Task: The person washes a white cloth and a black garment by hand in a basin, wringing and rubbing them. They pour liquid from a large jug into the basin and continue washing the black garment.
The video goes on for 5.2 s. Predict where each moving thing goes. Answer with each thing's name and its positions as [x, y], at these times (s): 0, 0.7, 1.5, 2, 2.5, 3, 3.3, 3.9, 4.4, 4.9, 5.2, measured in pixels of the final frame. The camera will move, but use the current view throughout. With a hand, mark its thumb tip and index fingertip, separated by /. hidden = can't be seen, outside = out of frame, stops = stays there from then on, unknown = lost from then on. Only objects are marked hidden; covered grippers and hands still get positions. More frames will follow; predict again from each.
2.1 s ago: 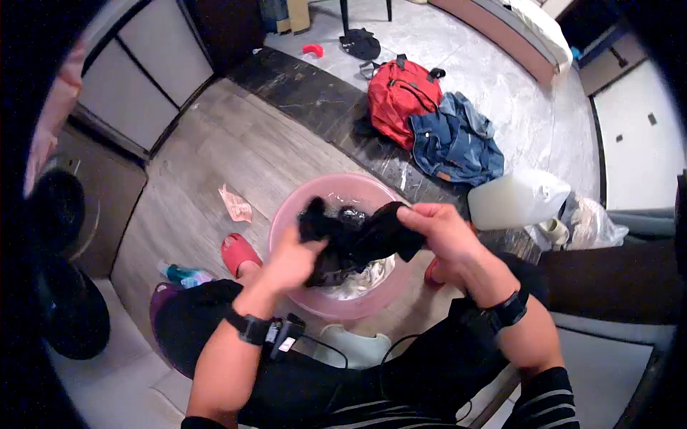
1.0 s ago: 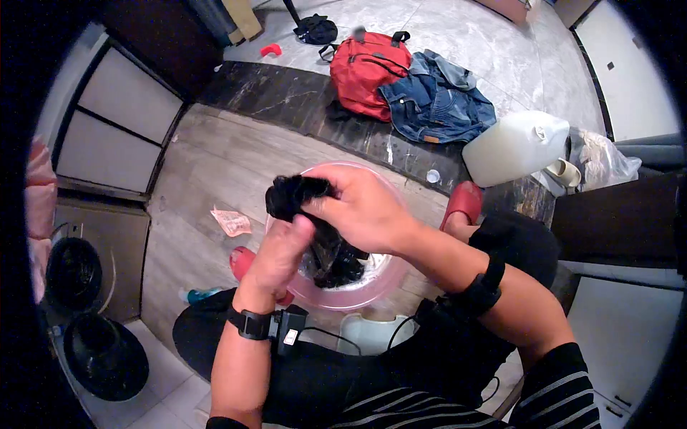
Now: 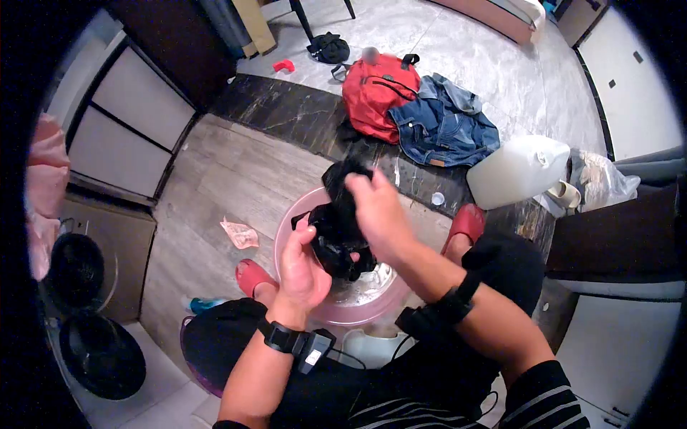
black garment: [338, 225] [324, 213] [311, 223] [312, 224] [335, 225] [337, 214] [325, 220] [325, 243] [335, 239] [335, 231] [342, 224]
left hand: [311, 225]/[329, 204] [299, 207]/[321, 204] [310, 210]/[329, 215] [318, 217]/[342, 219] [284, 200]/[299, 212] [298, 215]/[309, 202] [280, 209]/[309, 200] [308, 216]/[327, 214] [306, 211]/[327, 214] [309, 224]/[321, 223] [319, 219]/[328, 218]
right hand: [353, 178]/[346, 178] [306, 201]/[314, 197] [312, 191]/[313, 192] [324, 193]/[328, 191] [395, 145]/[375, 157] [443, 129]/[401, 122] [413, 145]/[372, 140] [323, 268]/[326, 209] [411, 170]/[418, 161] [462, 195]/[466, 196] [452, 171]/[458, 169]

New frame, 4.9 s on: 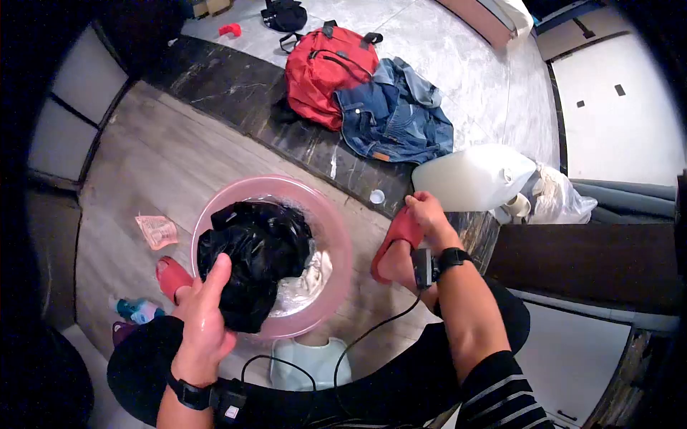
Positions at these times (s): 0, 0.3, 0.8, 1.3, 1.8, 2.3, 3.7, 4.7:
black garment: [252, 261] [261, 252] [261, 246] [252, 237] [232, 297] [189, 361] [209, 389] [185, 345]
small translucent cap: [377, 196] [377, 196] [377, 196] [362, 181] [258, 228] [149, 359] [192, 330] [245, 326]
left hand: [219, 254]/[236, 246] [230, 249]/[244, 241] [234, 254]/[242, 250] [228, 248]/[243, 249] [205, 272]/[242, 255] [153, 317]/[198, 300] [199, 367]/[222, 351] [188, 342]/[176, 303]
right hand: [407, 198]/[411, 198] [401, 173]/[407, 170] [377, 209]/[390, 189] [360, 188]/[366, 173] [288, 244]/[239, 199] [205, 372]/[109, 330] [192, 348]/[212, 323] [248, 287]/[235, 318]

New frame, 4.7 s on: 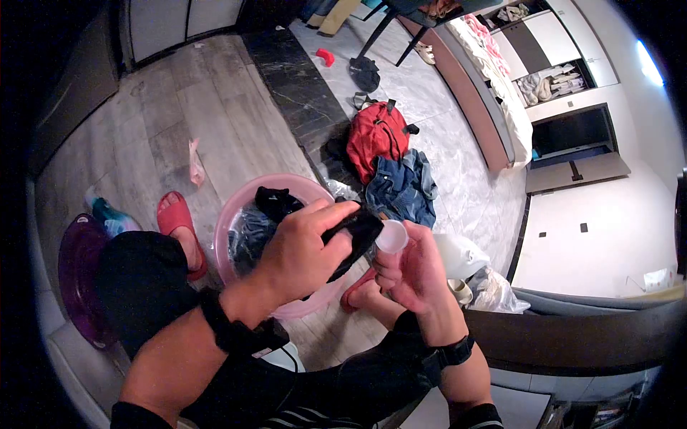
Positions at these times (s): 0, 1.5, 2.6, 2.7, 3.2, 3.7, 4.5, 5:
black garment: [356, 231] [343, 248] [341, 224] [331, 227] [384, 233] stops
small translucent cap: [391, 237] [376, 252] [381, 222] [384, 211] [413, 239] [417, 254] [399, 253] [409, 254]
large white plastic jug: [459, 255] [459, 255] [459, 255] [459, 255] [459, 255] [459, 255] [446, 252] [440, 249]
left hand: [347, 233]/[355, 208] [342, 236]/[351, 222] [332, 240]/[322, 227] [316, 240]/[311, 220] [414, 223]/[418, 227] [421, 241]/[421, 245] [397, 244]/[400, 245] [406, 247]/[408, 246]
right hand: [408, 218]/[380, 234] [375, 248]/[375, 248] [378, 221]/[384, 223] [383, 212]/[390, 208] [416, 253]/[421, 231] [495, 259]/[487, 261] [477, 243]/[473, 243] [465, 240]/[463, 240]

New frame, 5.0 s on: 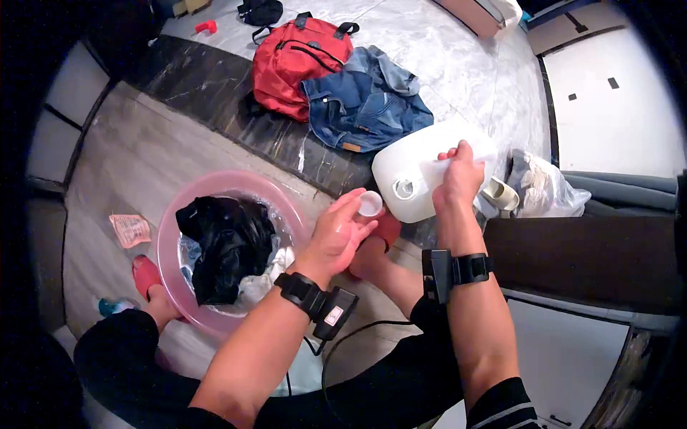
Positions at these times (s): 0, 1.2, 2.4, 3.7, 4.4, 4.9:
small translucent cap: [369, 204] [360, 212] [349, 216] hidden [348, 216] [370, 208]
large white plastic jug: [427, 169] [416, 173] [409, 174] [407, 175] [408, 174] [423, 171]
left hand: [357, 196]/[367, 191] [348, 204]/[359, 203] [336, 210]/[345, 208] unknown
right hand: [462, 141]/[460, 141] [439, 148]/[438, 149] [426, 150]/[427, 153] [424, 149]/[424, 153] [424, 148]/[425, 152] [449, 141]/[449, 143]

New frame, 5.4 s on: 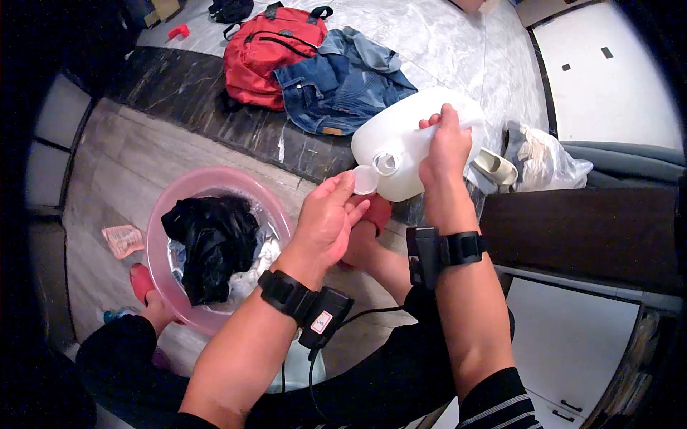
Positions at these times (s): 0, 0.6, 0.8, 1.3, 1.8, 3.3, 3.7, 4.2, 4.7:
black garment: [210, 243] [210, 243] [210, 243] [210, 243] [210, 243] [207, 247] [128, 258] [111, 287] [106, 308]
small translucent cap: [364, 180] [362, 181] [346, 189] [258, 202] [186, 253] [202, 243] [152, 239] [134, 301] [113, 320]
large white plastic jug: [413, 143] [431, 137] stops
left hand: [347, 173]/[360, 172] [342, 173]/[359, 174] [326, 179]/[343, 180] [231, 195]/[253, 194] [159, 247]/[183, 241] [183, 263]/[184, 257] [85, 289]/[94, 261] [81, 325]/[102, 266] [63, 319]/[94, 276]
right hand: [446, 105]/[444, 106] [484, 102]/[470, 104] [496, 110]/[479, 110] [483, 117]/[478, 118] [491, 105]/[504, 109] [198, 289]/[200, 221] [159, 293]/[154, 225] [154, 331]/[127, 275] [129, 362]/[105, 303]

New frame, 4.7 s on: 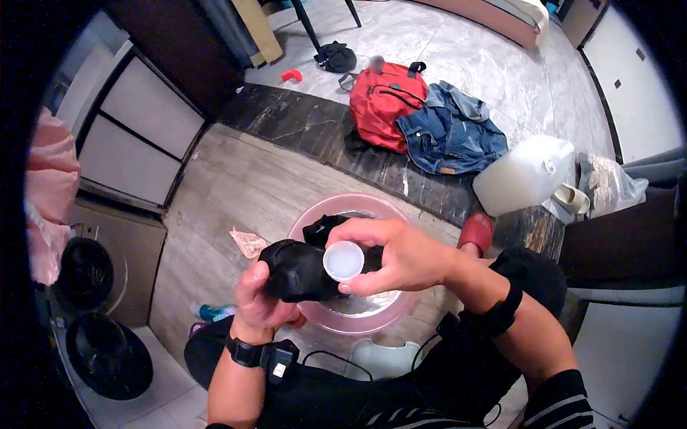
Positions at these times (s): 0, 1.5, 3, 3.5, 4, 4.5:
black garment: [298, 268] [316, 254] [336, 261] [327, 255] [310, 249] [299, 243]
small translucent cap: [343, 261] [366, 312] [349, 226] [355, 215] [356, 212] [440, 177]
left hand: [255, 265]/[299, 240] [275, 220]/[308, 208] [305, 236]/[330, 225] [285, 234]/[311, 218] [257, 231]/[292, 209] [243, 237]/[268, 214]
right hand: [350, 292]/[332, 252] [368, 335]/[334, 298] [348, 247]/[336, 210] [345, 240]/[343, 208] [352, 236]/[341, 200] [430, 182]/[437, 172]

